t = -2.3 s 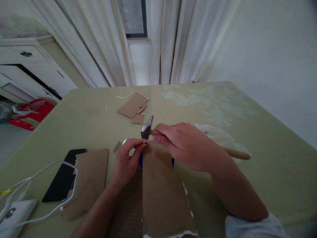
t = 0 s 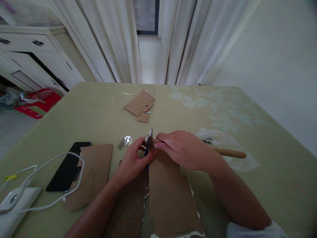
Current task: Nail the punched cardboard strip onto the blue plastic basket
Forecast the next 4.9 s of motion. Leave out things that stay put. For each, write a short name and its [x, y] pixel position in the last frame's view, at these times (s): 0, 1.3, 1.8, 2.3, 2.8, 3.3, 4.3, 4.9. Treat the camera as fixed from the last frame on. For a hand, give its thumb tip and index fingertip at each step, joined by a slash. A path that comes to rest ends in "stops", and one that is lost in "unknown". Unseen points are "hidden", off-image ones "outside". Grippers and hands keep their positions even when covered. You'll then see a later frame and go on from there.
hammer with wooden handle: [157, 141] hidden hidden hidden [170, 141] [169, 143] [192, 136] [185, 139]
long cardboard strip with punched end: [170, 192] [169, 183] [167, 183] [167, 183] [167, 183] [167, 186] stops
small steel nail: hidden hidden hidden hidden [128, 138] [144, 141] [143, 146] [144, 147]
left hand: [154, 149]/[153, 144] [151, 144]/[152, 141] [124, 139]/[121, 137] [124, 140]/[123, 142] [134, 136]/[134, 134] [143, 139]/[145, 140] [137, 143]/[140, 145] [142, 145]/[144, 146]

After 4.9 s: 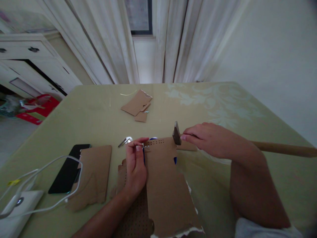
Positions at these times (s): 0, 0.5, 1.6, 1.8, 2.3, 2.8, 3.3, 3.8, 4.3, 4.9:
hammer with wooden handle: [182, 136] [181, 131] [171, 132] [171, 125] [172, 127] [180, 134] [211, 141] [283, 146] [275, 144] [278, 146]
long cardboard strip with punched end: [166, 184] [168, 181] [168, 182] [167, 182] [171, 181] [172, 186] [168, 192] [165, 185] stops
blue plastic basket: [159, 155] [159, 154] [159, 154] [159, 154] [161, 155] [164, 160] [163, 161] [165, 158] stops
small steel nail: [142, 146] [144, 145] [146, 143] [143, 143] [146, 145] [150, 151] [147, 145] [158, 143] [158, 141] [158, 140]
left hand: [139, 144]/[142, 145] [139, 140]/[141, 142] [140, 141]/[143, 140] [138, 141]/[141, 142] [140, 141]/[143, 144] [144, 146]/[148, 145] [143, 141]/[146, 141] [156, 140]/[157, 142] [156, 138]/[159, 139] [155, 137]/[158, 138]
right hand: [182, 137]/[185, 143] [182, 131]/[184, 138] [171, 134]/[174, 138] [167, 131]/[174, 133] [163, 135]/[177, 136] [170, 138]/[184, 142] [197, 139]/[194, 141] [284, 149]/[252, 158] [284, 149]/[254, 160] [266, 148]/[248, 157]

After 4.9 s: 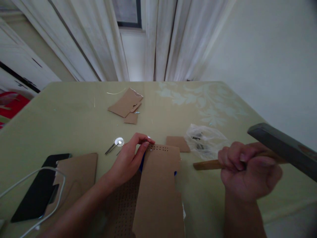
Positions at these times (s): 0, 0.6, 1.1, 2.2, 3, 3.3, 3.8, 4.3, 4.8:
hammer with wooden handle: [272, 152] [215, 139] [180, 148] [180, 140] [180, 143] [179, 144] [178, 146] [181, 146] [176, 149]
small steel nail: [150, 144] [147, 143] [146, 144] [146, 143] [144, 140] [147, 146] stops
left hand: [146, 141]/[150, 142] [143, 139]/[146, 141] [143, 139]/[146, 141] [143, 138]/[145, 140] [141, 137]/[144, 138] [144, 143]/[147, 145] [145, 146]/[149, 147] stops
right hand: [263, 155]/[242, 162] [199, 139]/[195, 148] [178, 153]/[178, 157] [174, 145]/[177, 152] [167, 150]/[178, 155] [168, 150]/[179, 157] [168, 150]/[176, 157] [170, 152]/[183, 158] [166, 154]/[178, 160]

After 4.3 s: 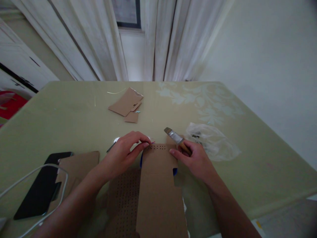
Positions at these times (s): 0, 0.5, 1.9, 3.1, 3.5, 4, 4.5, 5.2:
hammer with wooden handle: [182, 144] [177, 146] [174, 146] [175, 146] [183, 135] [171, 136] [171, 132] [169, 136]
right hand: [171, 150]/[184, 156] [167, 152]/[178, 157] [166, 151]/[176, 158] [168, 149]/[176, 157] [180, 141]/[191, 153] [170, 142]/[189, 156] [168, 140]/[186, 153] [167, 143]/[182, 155]

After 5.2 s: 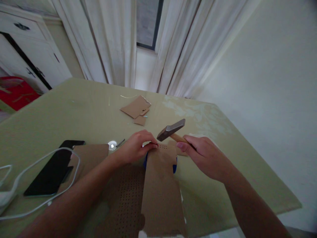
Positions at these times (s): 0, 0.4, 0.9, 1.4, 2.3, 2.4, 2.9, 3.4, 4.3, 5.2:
hammer with wooden handle: [176, 138] [174, 138] [174, 141] [171, 141] [224, 137] [223, 139] [222, 144] [221, 141] [216, 144] [216, 144]
small steel nail: hidden hidden hidden hidden hidden hidden hidden [122, 142] [159, 144] [158, 144]
left hand: [156, 144]/[156, 148] [156, 146]/[156, 149] [159, 159]/[160, 145] [159, 160]/[158, 148] [143, 134]/[141, 132] [128, 128]/[124, 130] [118, 143]/[116, 144] [122, 143]/[117, 144] [158, 143]/[157, 146] [158, 144]/[157, 147]
right hand: [175, 143]/[186, 154] [174, 144]/[184, 156] [174, 145]/[183, 156] [172, 146]/[180, 157] [217, 140]/[206, 147] [216, 142]/[205, 148] [216, 146]/[204, 150] [217, 144]/[205, 148] [213, 147]/[200, 151] [215, 147]/[202, 151]

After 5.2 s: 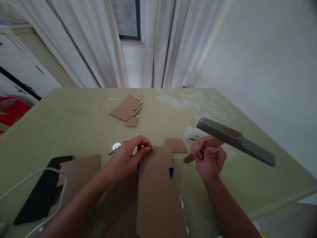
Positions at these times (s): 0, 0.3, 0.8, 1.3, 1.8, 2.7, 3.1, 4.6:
hammer with wooden handle: [214, 141] [215, 143] [207, 140] [174, 142] [168, 143] [172, 138] [170, 141] [166, 144]
left hand: [150, 147]/[151, 150] [150, 147]/[151, 150] [150, 149]/[153, 151] [150, 148]/[153, 152] [150, 148]/[151, 153] [151, 149]/[152, 153] [151, 149]/[153, 154] [158, 165]/[154, 150]
right hand: [212, 146]/[199, 150] [211, 147]/[198, 152] [202, 146]/[195, 156] [174, 149]/[187, 162] [171, 147]/[185, 160] [172, 144]/[185, 157] [170, 148]/[183, 159] [168, 150]/[177, 162]

